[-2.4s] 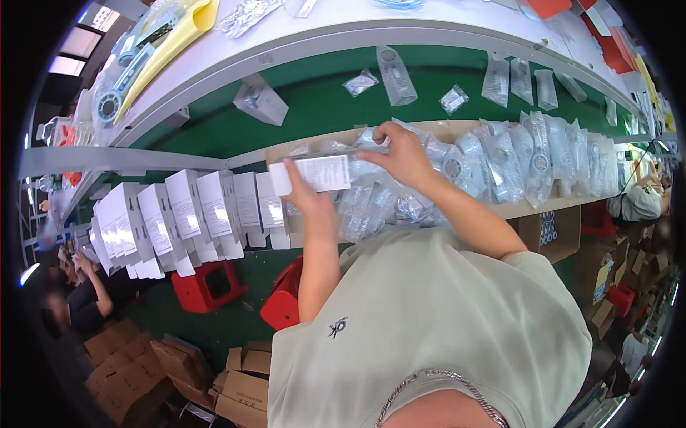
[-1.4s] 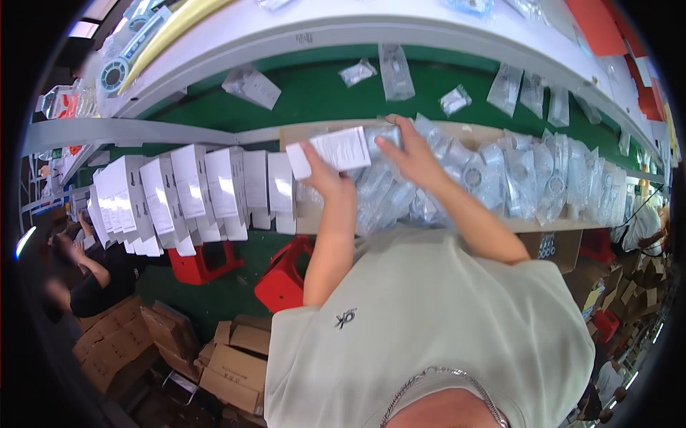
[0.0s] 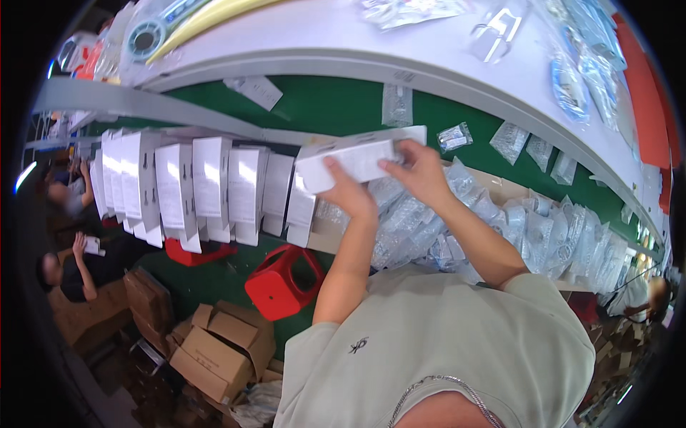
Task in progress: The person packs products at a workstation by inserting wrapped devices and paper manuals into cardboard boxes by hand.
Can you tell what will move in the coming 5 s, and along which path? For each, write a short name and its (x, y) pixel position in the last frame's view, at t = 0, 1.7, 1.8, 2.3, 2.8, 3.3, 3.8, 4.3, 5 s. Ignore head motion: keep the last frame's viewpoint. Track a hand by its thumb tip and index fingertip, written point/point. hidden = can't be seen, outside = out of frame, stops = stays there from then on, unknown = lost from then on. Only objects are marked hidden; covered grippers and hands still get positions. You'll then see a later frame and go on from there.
white cardboard product box: (352, 160) (390, 69) (390, 65) (362, 69) (322, 72) stops
white cardboard product box: hidden (271, 214) (268, 216) (269, 229) (285, 272) (308, 211) (336, 229) (306, 249) (335, 232)
bubble-wrapped blue fan: (397, 105) (397, 105) (397, 105) (397, 105) (311, 73) (436, 183) (396, 207) (353, 248) hidden
small clear accessory packet: (454, 137) (454, 137) (454, 137) (454, 137) (454, 137) (454, 137) (454, 137) (316, 108) hidden
left hand: (323, 159)/(312, 161) (316, 225)/(283, 217) (316, 226)/(282, 219) (321, 243)/(286, 237) (335, 294)/(300, 273) (310, 196)/(326, 179) (337, 205)/(350, 193) (307, 259)/(323, 240) (338, 208)/(349, 190)
right hand: (387, 171)/(389, 161) (424, 40)/(428, 31) (421, 39)/(424, 29) (402, 55)/(404, 37) (307, 89)/(333, 73) (441, 219)/(453, 190) (392, 214)/(394, 199) (320, 109)/(319, 101) (378, 212)/(378, 206)

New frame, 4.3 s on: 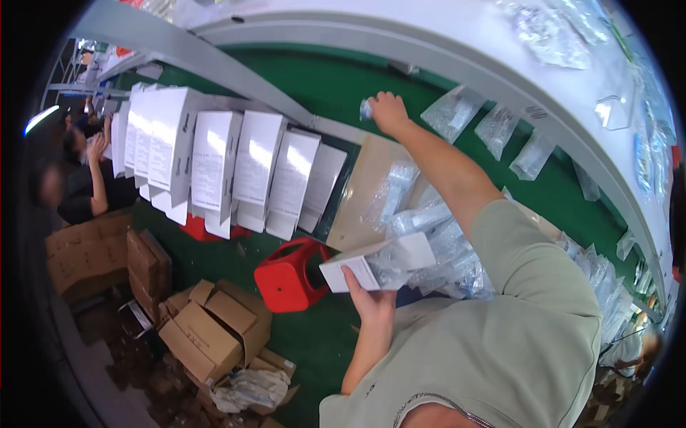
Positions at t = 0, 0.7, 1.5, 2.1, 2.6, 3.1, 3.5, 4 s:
white cardboard product box: (367, 267) (400, 240) hidden hidden (436, 115) stops
bunch of bubble-wrapped blue fans: (473, 120) (473, 120) hidden hidden (479, 162) (447, 224) (373, 287) (366, 195)
bubble-wrapped blue fan: (533, 155) (533, 155) hidden hidden (559, 292) hidden hidden hidden
bubble-wrapped blue fan: (586, 182) (586, 182) (586, 182) (586, 182) (586, 182) (586, 182) (578, 189) (567, 197)
left hand: (342, 269)/(360, 251) (391, 222)/(402, 205) (401, 108)/(389, 89) (400, 106)/(393, 80) (453, 198)/(438, 135) (429, 260)/(406, 209) (379, 303)/(329, 285) (365, 218)/(327, 187)
right hand: (372, 111)/(372, 102) (433, 235)/(432, 227) (542, 165)/(548, 153) (468, 162)/(471, 151) (528, 294)/(546, 289) (551, 240)/(567, 227) (513, 137)/(513, 124) (556, 190)/(559, 186)

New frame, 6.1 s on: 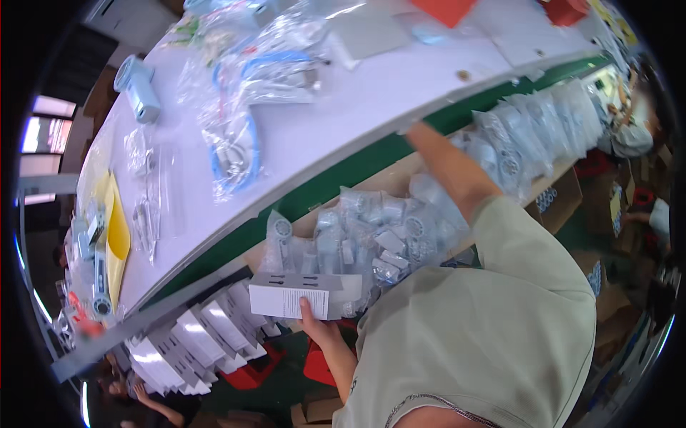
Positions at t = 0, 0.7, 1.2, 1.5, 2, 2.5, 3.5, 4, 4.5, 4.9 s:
white cardboard product box: (297, 296) (267, 319) (300, 343) (287, 343) (286, 352) (315, 184) (253, 283) stops
white cardboard product box: hidden (203, 332) (203, 332) (203, 332) (203, 332) (203, 332) (200, 324) (282, 290) (278, 295) (283, 295)
bubble-wrapped blue fan: hidden (341, 242) (321, 279) (299, 283) hidden hidden hidden hidden hidden hidden
bubble-wrapped blue fan: hidden hidden hidden hidden hidden (336, 264) (313, 219) (306, 255) (350, 249) (341, 265)
left hand: (305, 290)/(301, 277) (278, 277)/(283, 258) (296, 285)/(305, 264) (276, 304)/(286, 280) (304, 286)/(310, 268) (293, 276)/(271, 278) (212, 323)/(191, 336) (293, 293)/(270, 289) (276, 288)/(280, 275) (283, 291)/(283, 277)
right hand: (378, 97)/(381, 76) (369, 267)/(364, 232) (347, 296)/(331, 274) (389, 267)/(392, 257) (335, 279)/(332, 280) (343, 147)/(341, 137) (317, 258)/(313, 248) (308, 297)/(302, 279) (360, 297)/(360, 265) (364, 295)/(358, 267)

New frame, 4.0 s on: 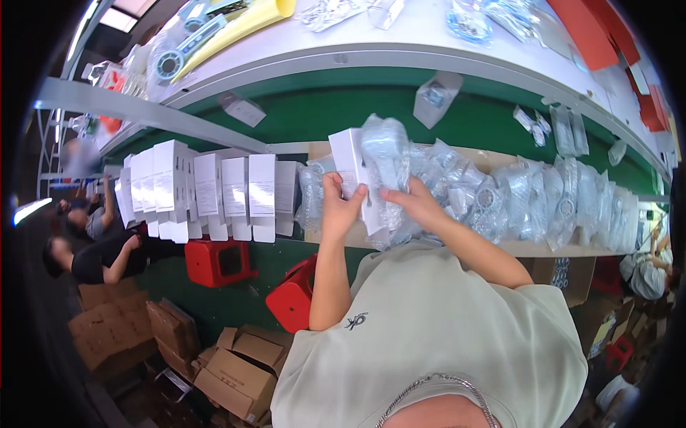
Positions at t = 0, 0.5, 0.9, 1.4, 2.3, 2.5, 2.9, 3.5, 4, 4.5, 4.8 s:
white cardboard product box: (354, 177) (341, 182) (350, 184) (364, 186) (357, 178) (363, 177) (356, 173) (414, 85) (399, 87) (383, 89) (383, 89)
white cardboard product box: (263, 189) (263, 189) (263, 189) (263, 189) (263, 189) (263, 189) (263, 189) (263, 189) (269, 188) (388, 261) (342, 187)
bubble-wrapped blue fan: (387, 166) (425, 184) (406, 196) (410, 207) (389, 181) hidden hidden hidden hidden hidden hidden
bubble-wrapped blue fan: (562, 129) (562, 129) (562, 129) (562, 129) (562, 129) (562, 129) (562, 129) (562, 129) (507, 119) (473, 115) (443, 175)
left hand: (361, 186)/(335, 174) (344, 175)/(350, 170) (351, 179)/(353, 172) (367, 186)/(367, 176) (358, 177)/(363, 168) (363, 175)/(365, 167) (364, 173)/(357, 164) (324, 168)/(297, 158) (286, 198)/(257, 185) (370, 276)/(390, 243) (316, 176)/(333, 166)
right hand: (382, 191)/(378, 178) (425, 220)/(437, 196) (424, 224)/(431, 198) (415, 209)/(420, 209) (430, 180)/(437, 177) (411, 178)/(414, 173) (401, 180)/(393, 171) (437, 88)/(442, 78) (453, 104)/(459, 96) (479, 130)/(483, 129) (449, 214)/(459, 187)

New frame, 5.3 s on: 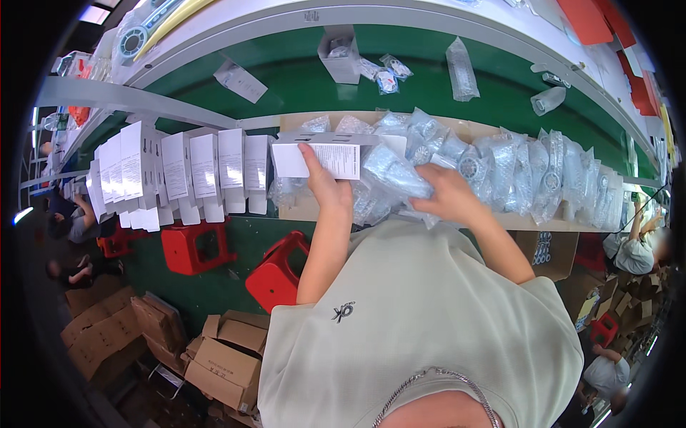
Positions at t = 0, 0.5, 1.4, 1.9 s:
white cardboard product box: (319, 157) (310, 175) (317, 172) (446, 74)
bubble-wrapped blue fan: (398, 177) (343, 166) hidden hidden
left hand: (293, 150)/(307, 136) (284, 166)/(300, 155) (298, 167)/(310, 154) (355, 97)/(344, 95)
right hand: (414, 202)/(413, 170) (408, 166)/(406, 147) (369, 158)/(375, 155) (442, 84)/(455, 81)

